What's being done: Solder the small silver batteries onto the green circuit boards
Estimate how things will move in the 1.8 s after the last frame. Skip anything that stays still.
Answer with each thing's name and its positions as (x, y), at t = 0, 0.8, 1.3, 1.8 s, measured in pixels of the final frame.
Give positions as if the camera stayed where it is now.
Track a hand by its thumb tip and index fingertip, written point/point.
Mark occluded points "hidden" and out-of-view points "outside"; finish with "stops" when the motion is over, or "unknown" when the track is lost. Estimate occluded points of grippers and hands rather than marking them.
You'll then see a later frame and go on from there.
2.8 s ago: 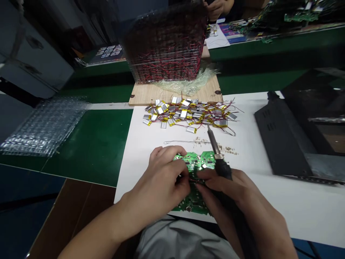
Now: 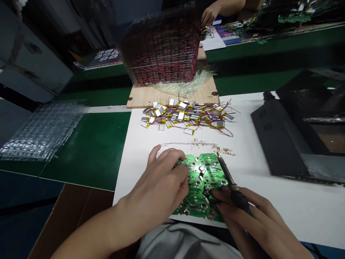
black soldering iron: (238, 197) (239, 196) (245, 194) (230, 176)
small silver battery: (189, 132) hidden hidden (170, 189)
left hand: (182, 175)/(185, 185) (199, 129)/(191, 133) (184, 137)/(184, 139) (184, 185)/(190, 191)
right hand: (227, 214)/(220, 209) (221, 208)/(216, 200) (234, 203)/(224, 198) (208, 199)/(209, 190)

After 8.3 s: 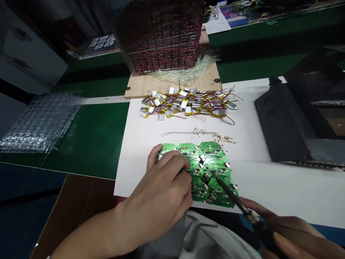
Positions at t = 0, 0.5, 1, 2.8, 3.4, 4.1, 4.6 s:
black soldering iron: hidden hidden hidden (284, 180) (261, 134) (270, 142) (272, 141)
left hand: (187, 181)/(186, 194) (187, 182)/(186, 193) (188, 180)/(187, 191) (183, 124)/(185, 130) (213, 153)/(217, 159) (212, 160)/(217, 165) (203, 155)/(205, 163)

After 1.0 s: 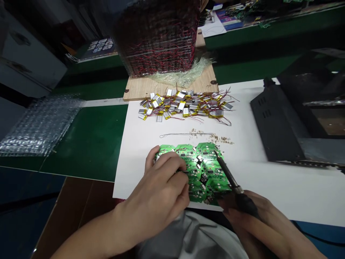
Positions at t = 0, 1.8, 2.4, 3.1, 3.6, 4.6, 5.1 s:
black soldering iron: hidden (278, 179) (255, 135) (264, 142) (266, 142) (277, 171) (259, 174)
left hand: (186, 181)/(185, 191) (181, 126)/(182, 132) (210, 154)/(214, 159) (209, 160)/(214, 166) (200, 156)/(202, 164) (198, 152)/(201, 159) (196, 148)/(199, 153)

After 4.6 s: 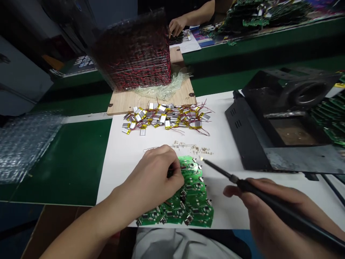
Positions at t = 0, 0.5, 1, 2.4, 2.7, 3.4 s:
black soldering iron: (245, 186) (232, 189) (220, 192) hidden (238, 182) (224, 189)
left hand: (175, 170)/(178, 177) (174, 165)/(177, 171) (174, 165)/(175, 171) (179, 158)/(181, 165) (177, 157)/(182, 161) (174, 161)/(177, 170)

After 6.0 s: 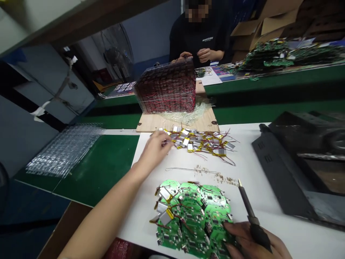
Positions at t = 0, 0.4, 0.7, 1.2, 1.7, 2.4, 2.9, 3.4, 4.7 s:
black soldering iron: hidden hidden hidden (259, 235) (262, 234) (261, 205) (264, 205) outside (279, 244)
small silver battery: hidden hidden hidden (155, 138) (171, 175) hidden hidden hidden hidden
left hand: (173, 146)/(173, 143) (176, 152)/(173, 135) (177, 153)/(177, 141) (165, 134)/(165, 138) (190, 177)/(190, 183) (210, 210)/(219, 217) (211, 211)/(219, 220) (205, 208)/(216, 219) (205, 210)/(211, 224)

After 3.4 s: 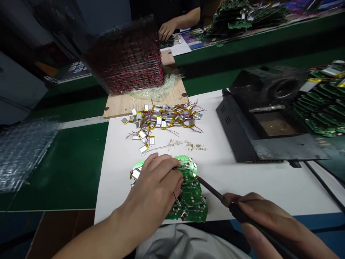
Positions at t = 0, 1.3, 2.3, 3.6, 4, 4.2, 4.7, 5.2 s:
black soldering iron: (236, 210) (229, 190) (245, 179) hidden hidden hidden (226, 189) (224, 188)
left hand: (174, 179)/(183, 185) (174, 180)/(179, 191) (180, 181)/(183, 190) (179, 180)/(180, 190) (178, 178)/(179, 190) (178, 179)/(179, 190) (179, 181)/(181, 190) (152, 147)/(157, 149)
right hand: (243, 218)/(231, 203) (200, 213)/(205, 210) (215, 196)/(217, 175) unknown

